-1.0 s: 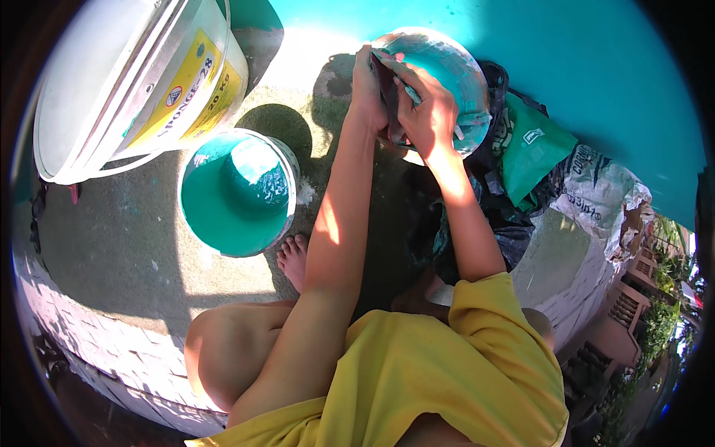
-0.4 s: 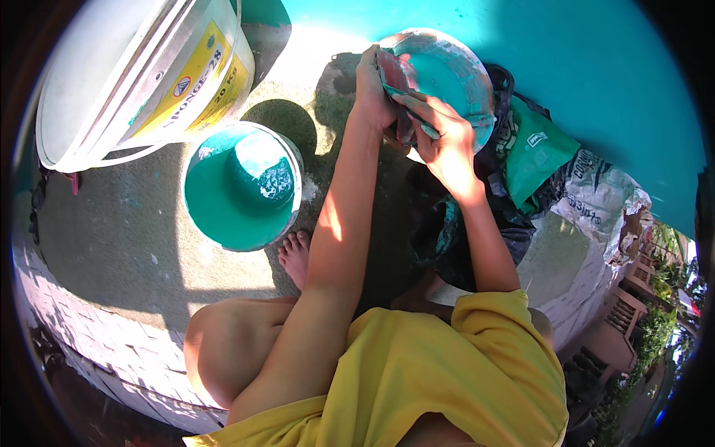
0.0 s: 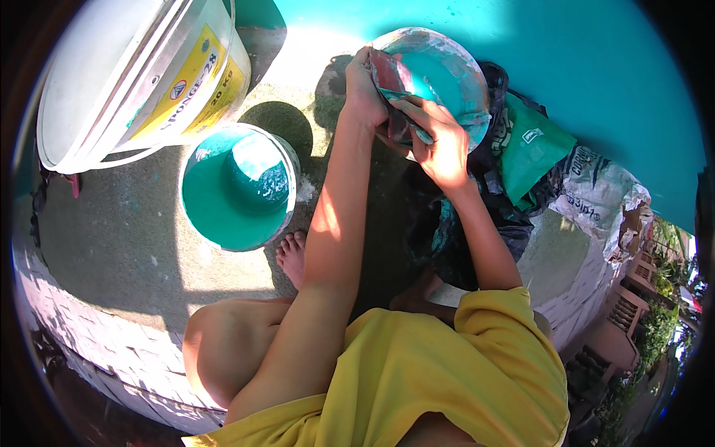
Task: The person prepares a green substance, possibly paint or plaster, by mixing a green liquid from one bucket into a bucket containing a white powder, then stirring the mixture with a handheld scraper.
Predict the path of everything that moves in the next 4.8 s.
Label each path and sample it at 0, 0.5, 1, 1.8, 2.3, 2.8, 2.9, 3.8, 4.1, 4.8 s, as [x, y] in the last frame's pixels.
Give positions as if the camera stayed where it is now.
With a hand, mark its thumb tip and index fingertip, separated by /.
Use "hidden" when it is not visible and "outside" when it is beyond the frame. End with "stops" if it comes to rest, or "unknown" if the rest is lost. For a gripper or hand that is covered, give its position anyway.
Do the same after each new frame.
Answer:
reddish-brown flat scraper: [390, 89] [387, 91] [396, 107] [399, 99] [397, 93] [381, 89] [385, 90] [374, 87] [377, 89] [382, 93]
dark paint-crusted scraper: [407, 117] [401, 97] [410, 102] [416, 110] [415, 87] [394, 100] [404, 97] [434, 86] [457, 96] [459, 102]
left hand: [363, 45]/[397, 51] [363, 46]/[397, 52] [382, 51]/[387, 54] [382, 58]/[383, 57] [380, 62]/[394, 61] [360, 54]/[381, 52] [360, 53]/[386, 52] [396, 60]/[392, 53] [424, 69]/[423, 42] [431, 75]/[422, 79]
right hand: [415, 123]/[395, 98] [408, 103]/[395, 78] [416, 113]/[407, 82] [417, 122]/[407, 94] [407, 85]/[400, 77] [396, 96]/[387, 73] [399, 94]/[391, 68] [440, 91]/[432, 62] [460, 91]/[458, 79] [451, 91]/[466, 82]

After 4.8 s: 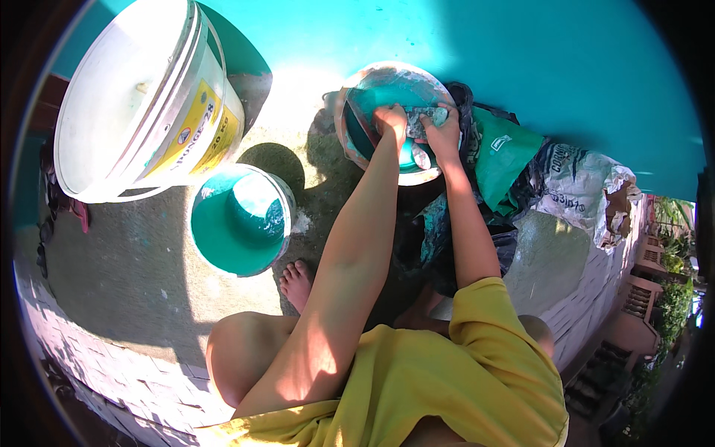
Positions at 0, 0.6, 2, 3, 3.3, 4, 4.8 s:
dark paint-crusted scraper: [423, 121] [405, 116] [411, 119] [398, 111] [407, 118] [410, 130] [410, 117]
left hand: [394, 100]/[387, 106] [386, 94]/[378, 95] [375, 89]/[363, 86] [372, 82]/[355, 76] [340, 188]/[322, 172] [315, 258]/[299, 245] [370, 97]/[370, 98]
right hand: [413, 113]/[426, 101] [397, 112]/[408, 101] [411, 94]/[415, 98] [402, 121]/[404, 102] [388, 116]/[407, 97] [397, 105]/[403, 113] [408, 103]/[413, 102]

